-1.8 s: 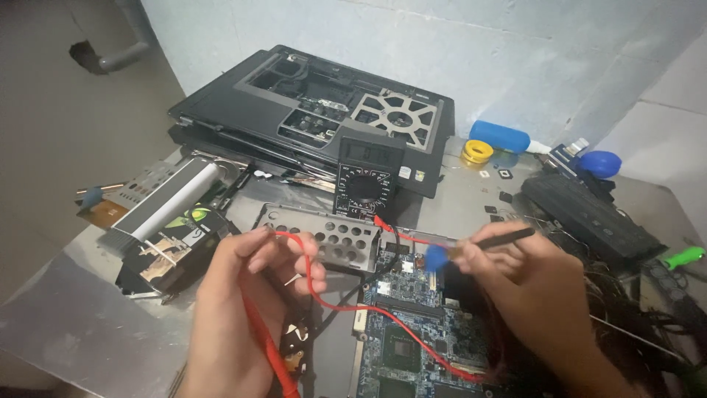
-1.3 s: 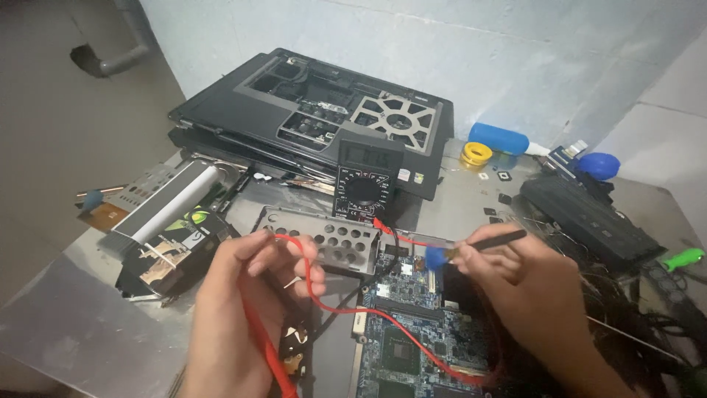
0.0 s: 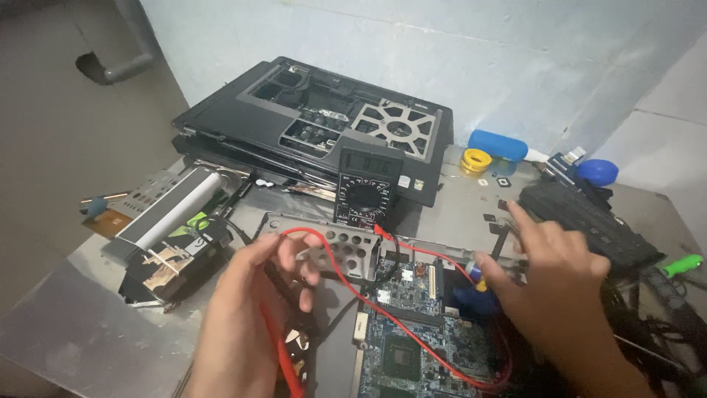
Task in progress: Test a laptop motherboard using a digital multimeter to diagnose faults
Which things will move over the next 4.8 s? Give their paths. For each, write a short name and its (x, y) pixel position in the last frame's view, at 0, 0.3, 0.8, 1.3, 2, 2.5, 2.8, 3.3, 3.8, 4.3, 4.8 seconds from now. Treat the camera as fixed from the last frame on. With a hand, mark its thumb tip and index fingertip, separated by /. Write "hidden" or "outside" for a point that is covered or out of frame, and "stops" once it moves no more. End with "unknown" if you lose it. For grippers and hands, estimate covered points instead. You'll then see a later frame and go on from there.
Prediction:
small brush with blue bristles: (492, 259) (473, 243) stops
red multimeter probe: (279, 348) (316, 340) (381, 314) (417, 272) (476, 267) (459, 298) (461, 300) (460, 305) (462, 307) (463, 304) (461, 292)
black multimeter probe: (289, 296) (325, 292) (385, 289) (387, 298) (328, 273) (334, 282) stops
left hand: (275, 234)/(284, 273) (298, 235)/(353, 221) (369, 256)/(430, 259) (423, 282)/(446, 243) (351, 280)/(358, 278) (364, 291)/(368, 294) stops
right hand: (480, 261)/(505, 206) (450, 301)/(448, 285) (395, 355)/(400, 320) (404, 324)/(405, 351) (462, 262)/(467, 283) (436, 295)/(447, 314) (438, 303)/(452, 315) (440, 309)/(449, 314) (436, 310)/(449, 317) (440, 308)/(449, 316) (436, 290)/(447, 313)

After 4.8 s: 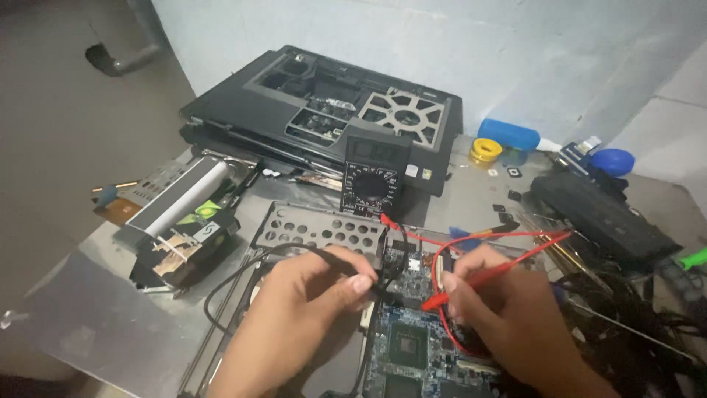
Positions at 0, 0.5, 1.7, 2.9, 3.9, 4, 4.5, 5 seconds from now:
right hand: (446, 280)/(457, 302) (451, 286)/(458, 303) (454, 271)/(465, 291) (442, 281)/(449, 293) stops

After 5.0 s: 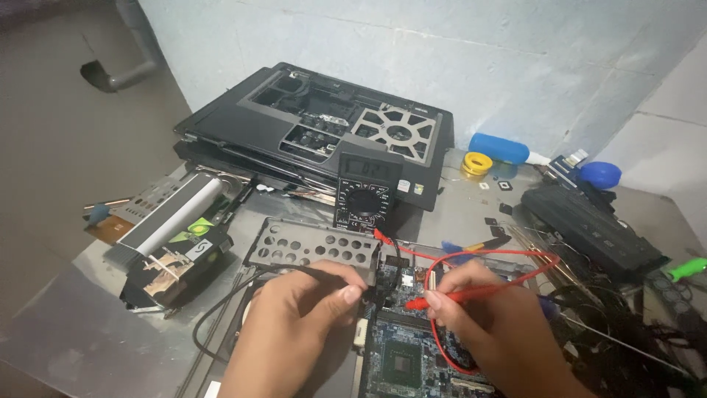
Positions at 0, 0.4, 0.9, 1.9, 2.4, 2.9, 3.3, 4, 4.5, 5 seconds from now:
left hand: (351, 291)/(362, 299) (353, 294)/(364, 298) (356, 294)/(367, 297) (355, 294)/(368, 294) (357, 293)/(370, 293) (358, 293)/(369, 292) (350, 287)/(359, 289) (348, 278)/(349, 292) stops

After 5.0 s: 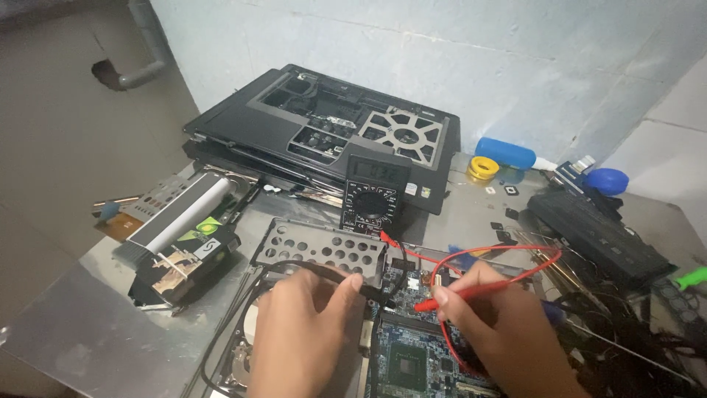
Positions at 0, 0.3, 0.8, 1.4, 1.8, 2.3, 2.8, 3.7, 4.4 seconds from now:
left hand: (355, 277)/(352, 296) (356, 279)/(348, 299) (354, 278)/(343, 305) (357, 278)/(346, 298) (356, 280)/(352, 294) (355, 275)/(353, 305) (359, 278)/(361, 283) stops

